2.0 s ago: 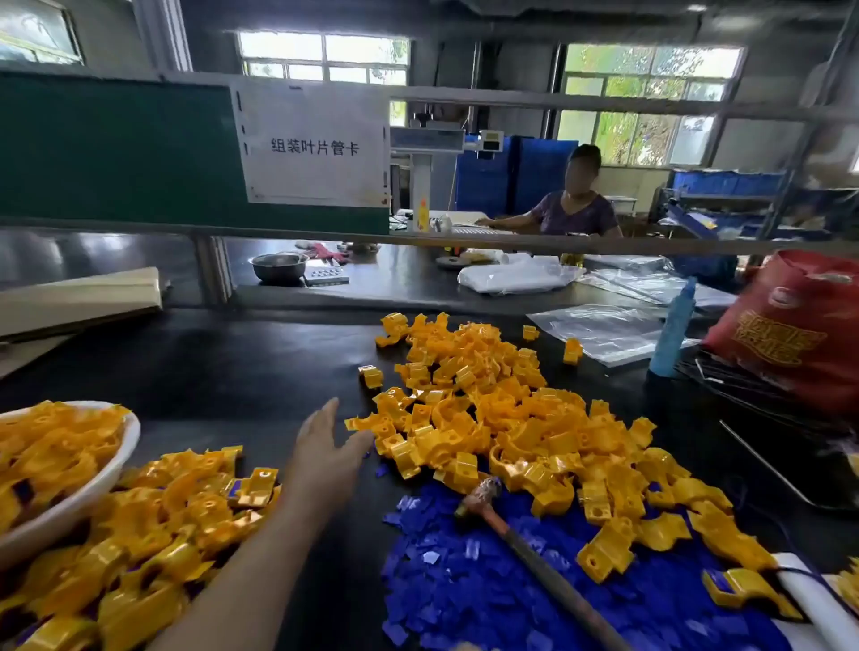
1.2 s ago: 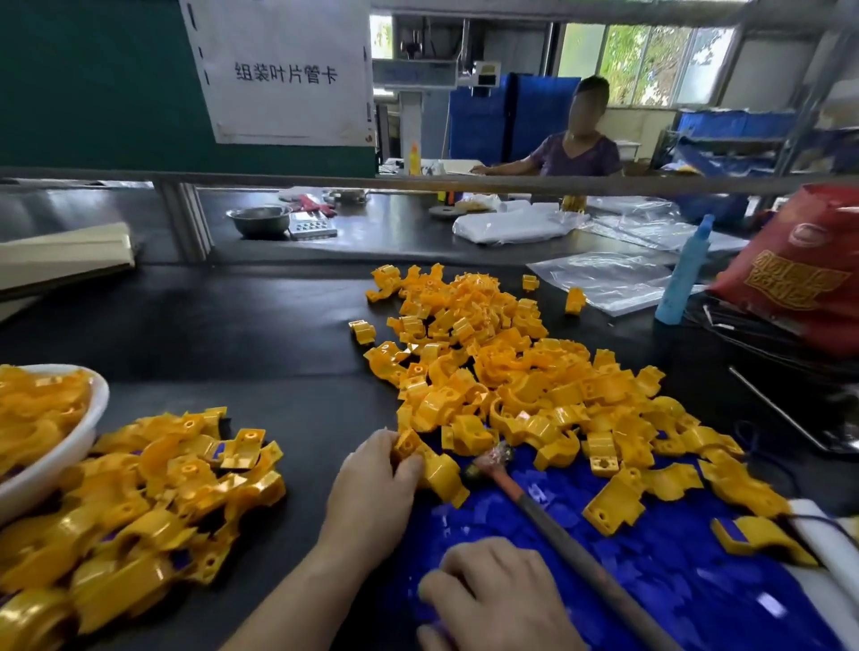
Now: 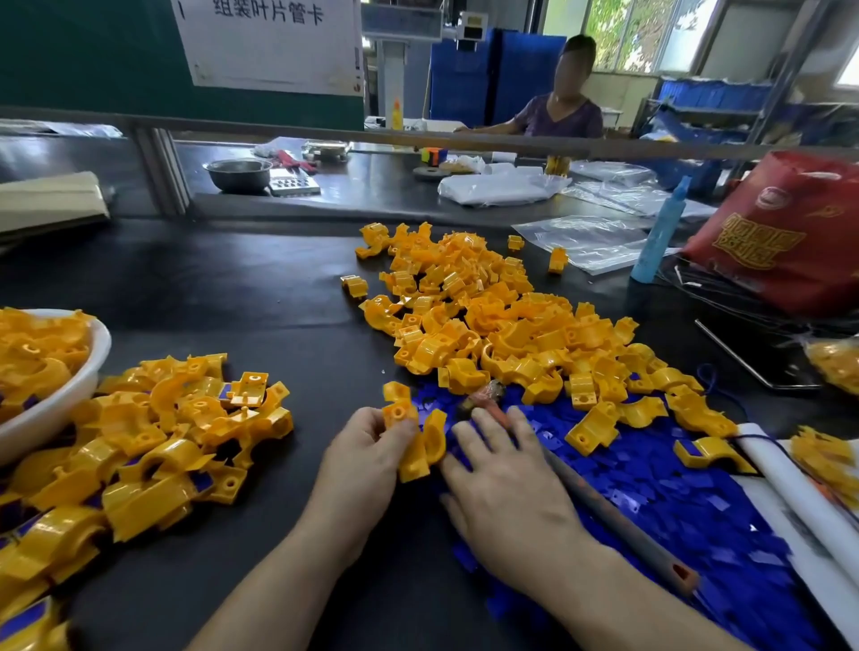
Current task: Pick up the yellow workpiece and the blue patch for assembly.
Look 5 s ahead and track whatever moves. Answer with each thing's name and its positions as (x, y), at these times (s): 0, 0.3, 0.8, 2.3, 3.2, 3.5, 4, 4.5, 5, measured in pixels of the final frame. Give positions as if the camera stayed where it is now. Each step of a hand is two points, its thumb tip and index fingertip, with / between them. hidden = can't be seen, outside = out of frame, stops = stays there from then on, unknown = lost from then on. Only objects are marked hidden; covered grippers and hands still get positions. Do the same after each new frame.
yellow plastic pipe clamp: (405, 436) (427, 391) (305, 425) (407, 464) (418, 470) (424, 477) (424, 478) (432, 491) (439, 499)
left hand: (409, 411)/(412, 420) (415, 373)/(438, 382) (308, 417)/(334, 413) (424, 452)/(448, 464) (444, 476)/(454, 494) (446, 486)/(457, 501) (452, 477)/(465, 500) (443, 486)/(470, 511) (447, 471)/(464, 516)
right hand: (437, 487)/(441, 442) (480, 473)/(484, 475) (372, 535)/(361, 533) (467, 464)/(446, 454) (446, 463)/(435, 467) (445, 465)/(434, 459) (446, 469)/(430, 449) stops

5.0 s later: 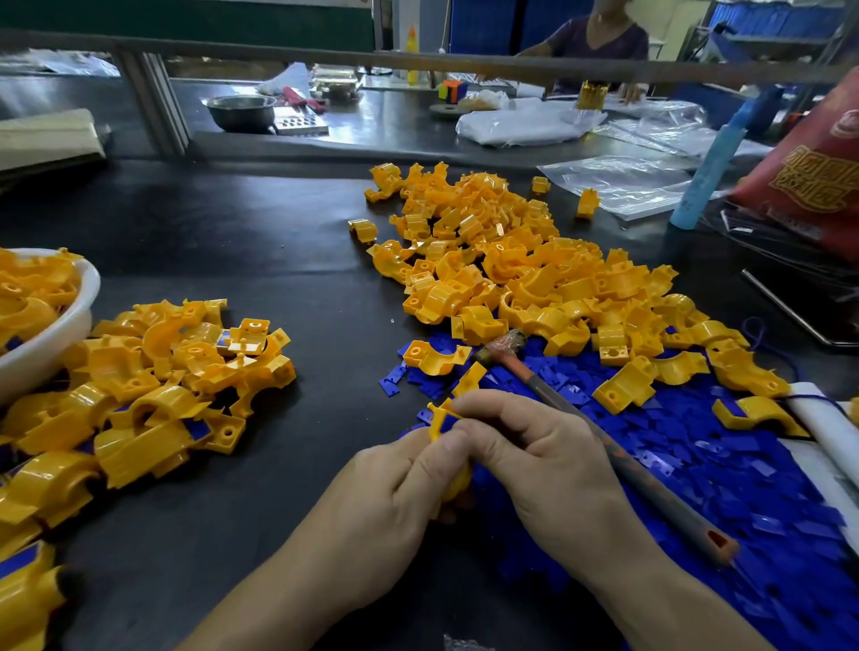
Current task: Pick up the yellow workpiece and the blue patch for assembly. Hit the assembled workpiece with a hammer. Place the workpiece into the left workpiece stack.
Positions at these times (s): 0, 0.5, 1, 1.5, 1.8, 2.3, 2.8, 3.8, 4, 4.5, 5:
small hammer: (609, 450) (609, 450) (609, 450) (606, 439) (588, 431) (433, 553) (438, 529) (610, 420) (644, 453) stops
yellow plastic pipe clamp: (448, 456) (438, 484) (382, 457) (374, 438) (374, 438) (374, 439) (371, 438) hidden hidden hidden hidden
yellow plastic pipe clamp: (468, 381) (468, 381) (468, 381) (468, 381) (468, 381) (468, 381) (468, 381) (468, 381) (458, 399) (427, 402) (393, 406)
small blue patch: (448, 423) (418, 433) (396, 440) (394, 426) (392, 427) (393, 428) (389, 428) hidden hidden hidden hidden
left hand: (458, 426)/(477, 476) (444, 422)/(457, 421) (393, 409)/(384, 397) (398, 452)/(373, 413) (394, 452)/(371, 412) (394, 453)/(370, 415) (390, 451)/(366, 417) (108, 325)/(232, 316) (255, 325)/(311, 346) (424, 428)/(431, 387) (383, 414)/(384, 367)
right hand: (457, 426)/(442, 401) (454, 436)/(434, 422) (600, 411)/(613, 369) (586, 409)/(584, 404) (619, 393)/(585, 396) (490, 503)/(474, 411) (490, 495)/(473, 408) (584, 422)/(581, 367) (466, 399)/(448, 354) (426, 426)/(389, 383) (469, 440)/(483, 385)

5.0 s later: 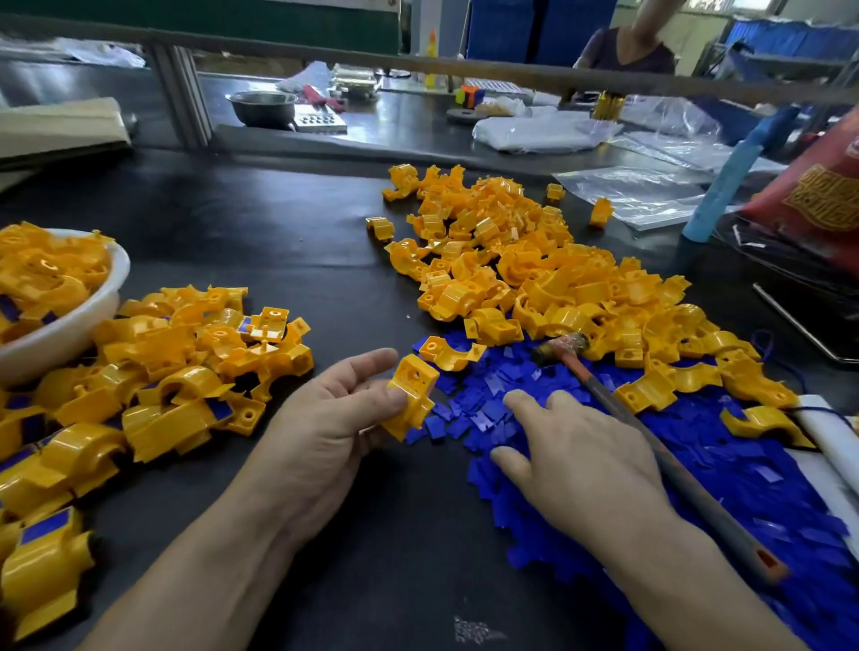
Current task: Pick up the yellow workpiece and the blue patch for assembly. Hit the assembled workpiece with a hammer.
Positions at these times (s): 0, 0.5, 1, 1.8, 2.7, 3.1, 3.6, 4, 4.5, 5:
small hammer: (658, 452) (658, 452) (658, 452) (658, 452) (658, 452) (658, 452) (655, 428) (625, 429) (490, 493) (468, 482)
yellow plastic pipe clamp: (409, 397) (422, 423) (441, 433) (437, 450) (430, 453) (383, 418) stops
small blue patch: hidden hidden (458, 404) (448, 407) (446, 417) (395, 408) (398, 405) stops
left hand: (405, 403)/(404, 359) (424, 415)/(428, 385) (450, 435)/(443, 394) (440, 413)/(457, 401) (428, 402)/(446, 401) (407, 409)/(375, 368) (400, 422)/(377, 382) stops
right hand: (483, 434)/(498, 382) (507, 393)/(502, 401) (472, 399)/(465, 376) (452, 411)/(449, 391) (455, 413)/(449, 396) (609, 413)/(624, 374) (625, 422)/(622, 415) (605, 421)/(616, 399) (496, 492)/(480, 416) (474, 468)/(461, 398)

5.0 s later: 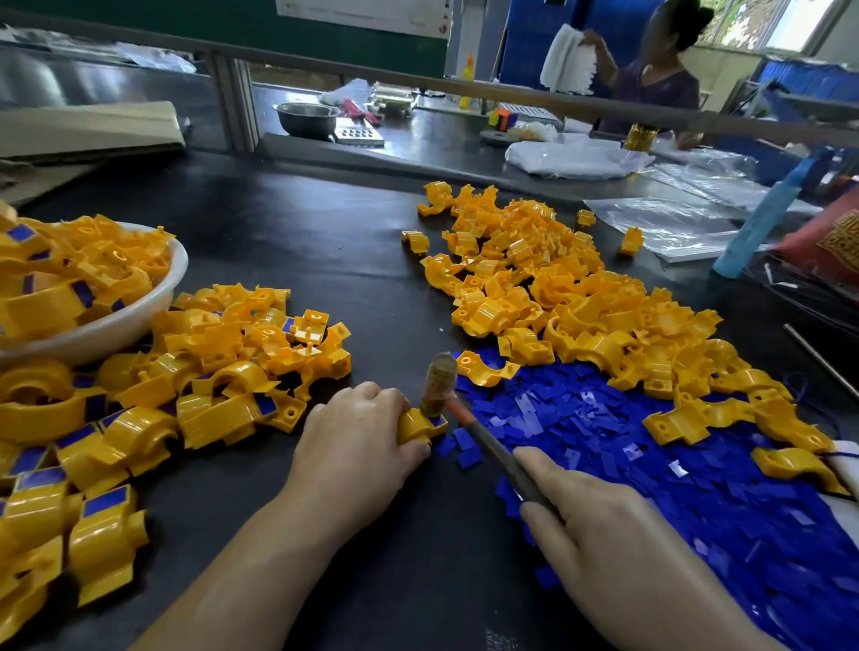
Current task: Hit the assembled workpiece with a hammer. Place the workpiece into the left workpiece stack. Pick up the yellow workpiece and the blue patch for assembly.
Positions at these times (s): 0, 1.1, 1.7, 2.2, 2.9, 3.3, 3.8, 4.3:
small hammer: (529, 491) (701, 461) (740, 503) stops
yellow plastic pipe clamp: (419, 425) (276, 335) (267, 335) stops
yellow plastic pipe clamp: (486, 370) (486, 370) (493, 349) (442, 416) (471, 438) (478, 442) (475, 441) (488, 457)
small blue patch: (435, 419) (284, 326) stops
small blue patch: hidden hidden hidden hidden hidden (559, 411) (579, 398) (504, 424)
left hand: (437, 430)/(414, 392) (286, 352)/(263, 322) (433, 381)/(429, 358) (433, 378)/(446, 375) (474, 432)/(472, 402) (478, 439)/(481, 408) (479, 438)/(473, 401) (513, 434)/(503, 416)
right hand: (514, 481)/(504, 412) (659, 466)/(661, 416) (483, 360)/(483, 358) (541, 496)/(565, 411) (555, 398)/(557, 419) (567, 404)/(554, 398) (569, 409)/(570, 390) (503, 431)/(505, 419)

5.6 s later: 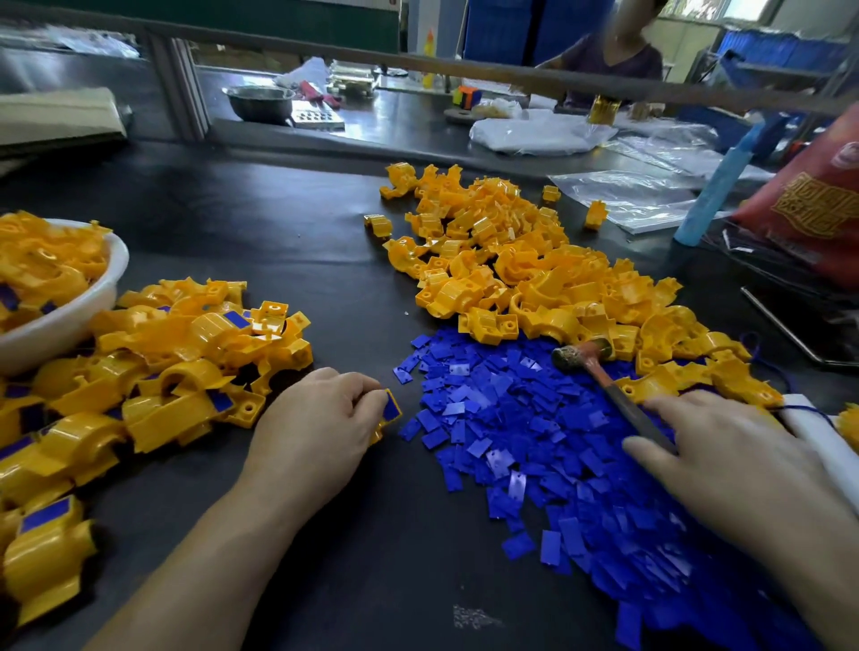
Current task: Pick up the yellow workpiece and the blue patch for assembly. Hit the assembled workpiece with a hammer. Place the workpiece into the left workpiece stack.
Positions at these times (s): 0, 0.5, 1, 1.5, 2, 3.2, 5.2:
small hammer: (658, 440) (660, 442) (548, 450) (515, 419) (491, 471) (565, 392) (595, 409)
yellow plastic pipe clamp: (381, 416) (376, 409) (385, 415) (383, 415) (388, 411) (387, 409) (294, 311)
left hand: (381, 381)/(382, 379) (386, 419)/(360, 377) (400, 424)/(379, 381) (407, 420)/(389, 372) (402, 419)/(380, 376) (401, 416)/(377, 375) (403, 383)/(405, 358)
right hand: (615, 422)/(626, 386) (639, 441)/(630, 421) (531, 472)/(520, 457) (506, 491)/(490, 424) (484, 474)/(492, 416) (556, 406)/(540, 362) (789, 147)/(826, 49)

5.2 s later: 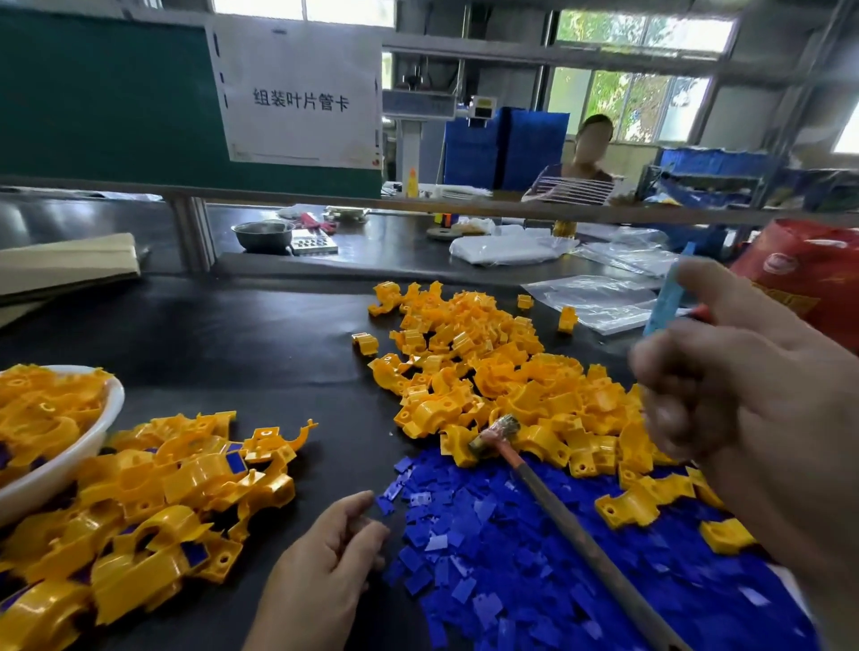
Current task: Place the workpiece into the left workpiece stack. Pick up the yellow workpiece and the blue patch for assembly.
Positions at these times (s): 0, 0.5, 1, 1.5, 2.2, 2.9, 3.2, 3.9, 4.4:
yellow plastic pipe clamp: (629, 506) (604, 501) (639, 471) (464, 565) (380, 548) (404, 562) (406, 564) (414, 565) (414, 567)
small blue patch: hidden hidden hidden hidden hidden hidden hidden (492, 526) (511, 506)
left hand: (382, 521)/(383, 494) (378, 522)/(379, 500) (381, 527)/(384, 504) (484, 589)/(480, 541) (392, 533)/(391, 505) (415, 539)/(418, 510) (408, 533)/(415, 519) (411, 537)/(417, 521) (411, 542)/(418, 514)
right hand: (669, 326)/(679, 253) (584, 496)/(563, 456) (630, 441)/(615, 422) (483, 520)/(469, 501) (482, 564)/(489, 514) (489, 522)/(485, 536) (491, 516)/(491, 532) (492, 516)/(506, 546) (509, 513)/(502, 493)

